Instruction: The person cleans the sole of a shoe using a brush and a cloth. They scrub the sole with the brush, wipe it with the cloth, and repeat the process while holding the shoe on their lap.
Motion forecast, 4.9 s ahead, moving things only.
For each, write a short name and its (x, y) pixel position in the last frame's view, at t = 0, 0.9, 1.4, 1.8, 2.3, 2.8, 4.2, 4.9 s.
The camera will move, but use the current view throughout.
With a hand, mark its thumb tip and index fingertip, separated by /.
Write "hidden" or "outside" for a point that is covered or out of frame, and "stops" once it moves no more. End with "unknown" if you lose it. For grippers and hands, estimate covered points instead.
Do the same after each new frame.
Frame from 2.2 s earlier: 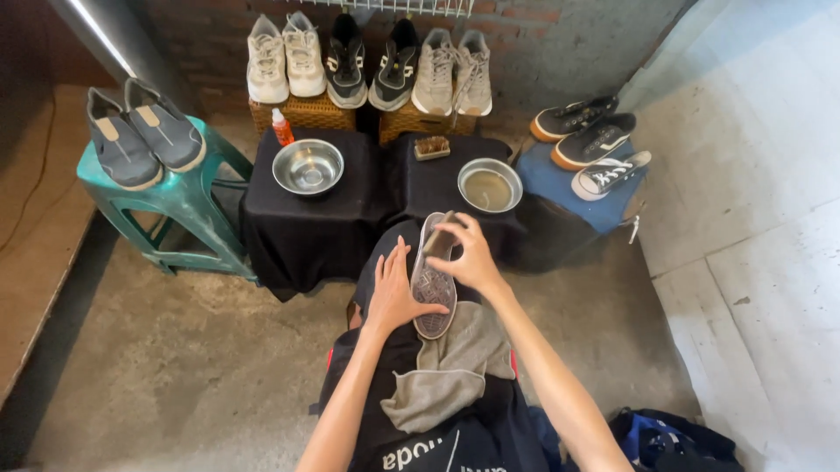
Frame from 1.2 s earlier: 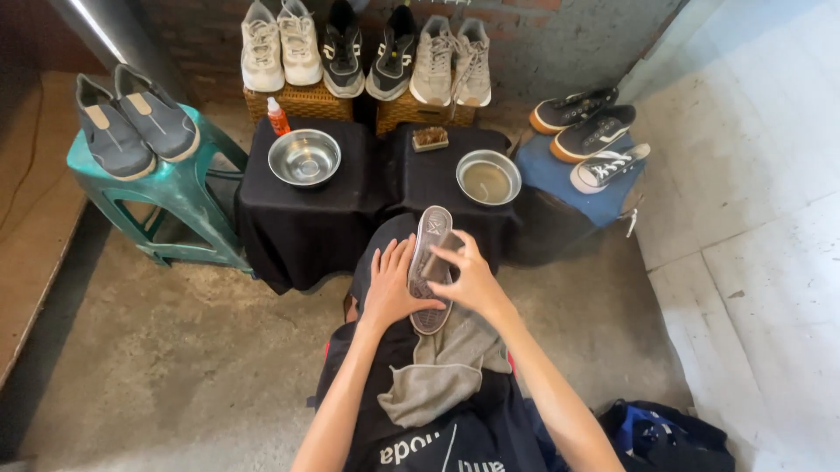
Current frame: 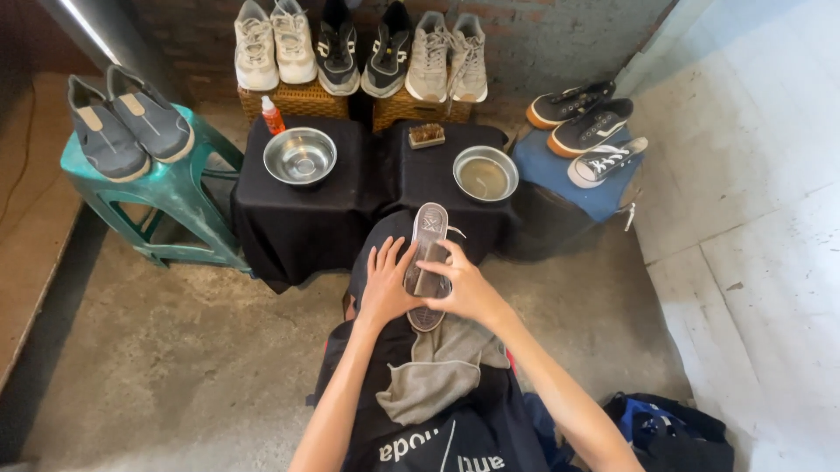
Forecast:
wooden brush with black bristles: (428, 274) (434, 245) (442, 210) (428, 245) (432, 216) (429, 230) (437, 194) (439, 210)
right hand: (425, 308)/(419, 266) (423, 274)/(424, 234) (429, 236)/(435, 197) (419, 278)/(415, 236) (424, 249)/(419, 211) (415, 257)/(418, 220) (422, 221)/(429, 186) (425, 238)/(430, 202)

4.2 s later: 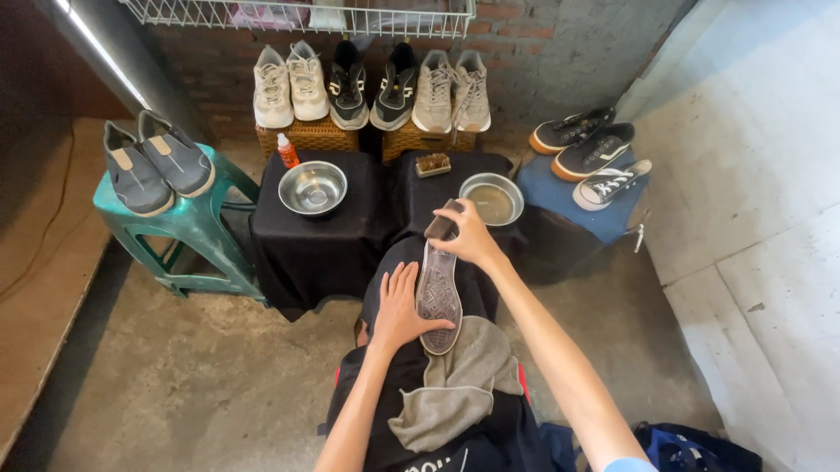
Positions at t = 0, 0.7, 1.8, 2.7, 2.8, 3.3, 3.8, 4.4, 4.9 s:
wooden brush with black bristles: (444, 220) (446, 236) (443, 222) (447, 278) (447, 282) (456, 260) (460, 232) (454, 222) (445, 228)
right hand: (430, 247)/(436, 213) (433, 262)/(437, 228) (430, 247)/(436, 207) (438, 309)/(437, 267) (439, 314)/(437, 270) (443, 287)/(449, 247) (445, 254)/(455, 218) (438, 240)/(450, 205) (432, 254)/(439, 216)

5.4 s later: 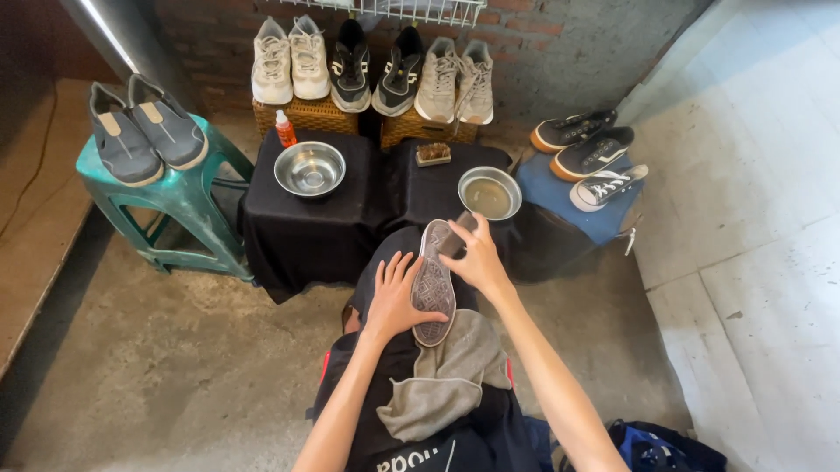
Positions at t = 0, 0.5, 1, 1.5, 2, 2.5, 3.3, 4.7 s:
wooden brush with black bristles: (457, 235) (461, 243) (446, 230) (456, 218) (442, 225) (454, 222) (454, 232) (447, 218)
right hand: (441, 260)/(449, 223) (445, 271)/(453, 233) (435, 259)/(437, 221) (441, 242)/(448, 207) (430, 251)/(434, 213) (440, 244)/(447, 209) (441, 257)/(446, 221) (429, 240)/(440, 209)

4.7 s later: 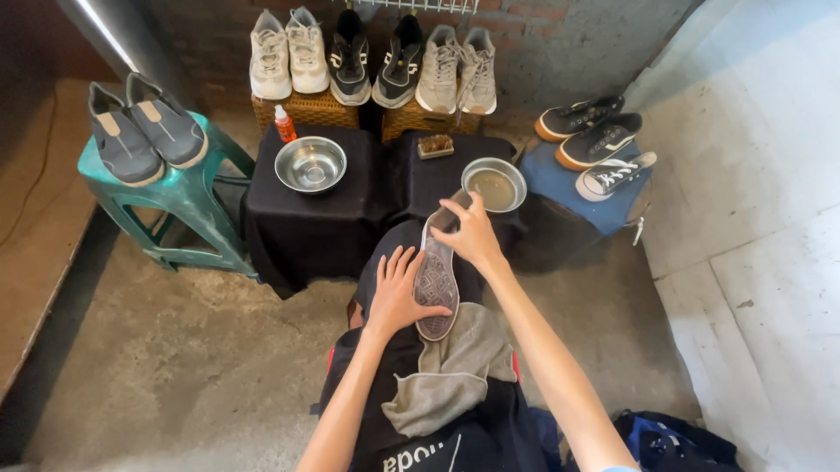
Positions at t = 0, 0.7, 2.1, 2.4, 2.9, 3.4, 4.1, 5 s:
wooden brush with black bristles: (450, 212) (434, 233) (435, 256) (445, 216) (435, 221) (446, 226) (440, 254) (443, 257)
left hand: (450, 318)/(423, 253) (452, 322)/(415, 252) (453, 322)/(417, 246) (453, 320)/(412, 244) (453, 321)/(406, 242) (451, 320)/(420, 248) stops
right hand: (432, 235)/(442, 203) (423, 265)/(423, 227) (428, 287)/(424, 248) (432, 242)/(436, 206) (427, 255)/(426, 218) (433, 255)/(436, 219) (430, 287)/(431, 247) (431, 289)/(436, 250)

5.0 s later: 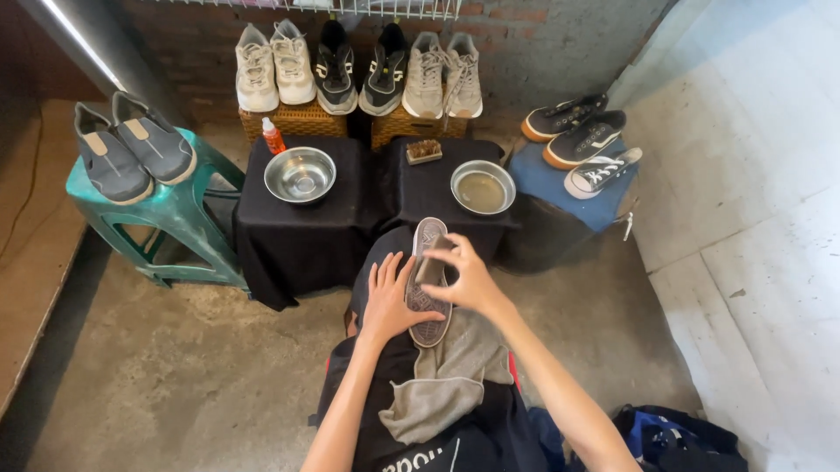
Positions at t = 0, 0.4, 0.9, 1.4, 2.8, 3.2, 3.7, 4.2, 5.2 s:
wooden brush with black bristles: (433, 262) (439, 224) (450, 221) (451, 216) (431, 203) stops
gray cloth: (444, 380) (444, 380) (444, 380) (444, 380) (452, 361) (485, 311) (440, 277) (434, 291) (436, 280)
left hand: (443, 322)/(413, 259) (445, 323)/(415, 258) (444, 322)/(414, 258) (441, 324)/(410, 259) (440, 315)/(411, 259) (440, 320)/(404, 258) (437, 325)/(394, 249) (439, 340)/(399, 252) (414, 282)/(410, 255)
right hand: (423, 294)/(426, 255) (427, 249)/(432, 214) (436, 246)/(443, 211) (439, 244)/(466, 191) (420, 381)/(421, 373) (500, 289)/(509, 269) (409, 272)/(414, 258) (415, 278)/(413, 262) (424, 292)/(414, 279)

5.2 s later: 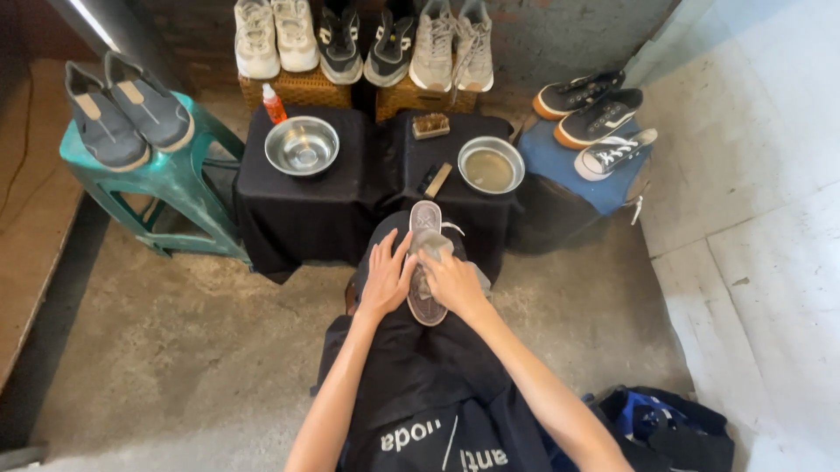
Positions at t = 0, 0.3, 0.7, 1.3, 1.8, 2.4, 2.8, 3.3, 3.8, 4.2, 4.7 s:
gray cloth: (438, 258) (449, 295) (446, 284) (432, 249) (439, 255) (446, 284) (440, 267) (442, 264) (444, 278) (439, 261) (443, 253)
right hand: (425, 270)/(416, 257) (439, 281)/(432, 275) (432, 295)/(418, 280) (430, 249)/(428, 232) (436, 238)/(436, 219) (436, 269)/(440, 260) (432, 256)/(435, 245) (433, 240)/(440, 236) (430, 265)/(434, 258) (422, 225)/(430, 205) (426, 213)/(423, 200)

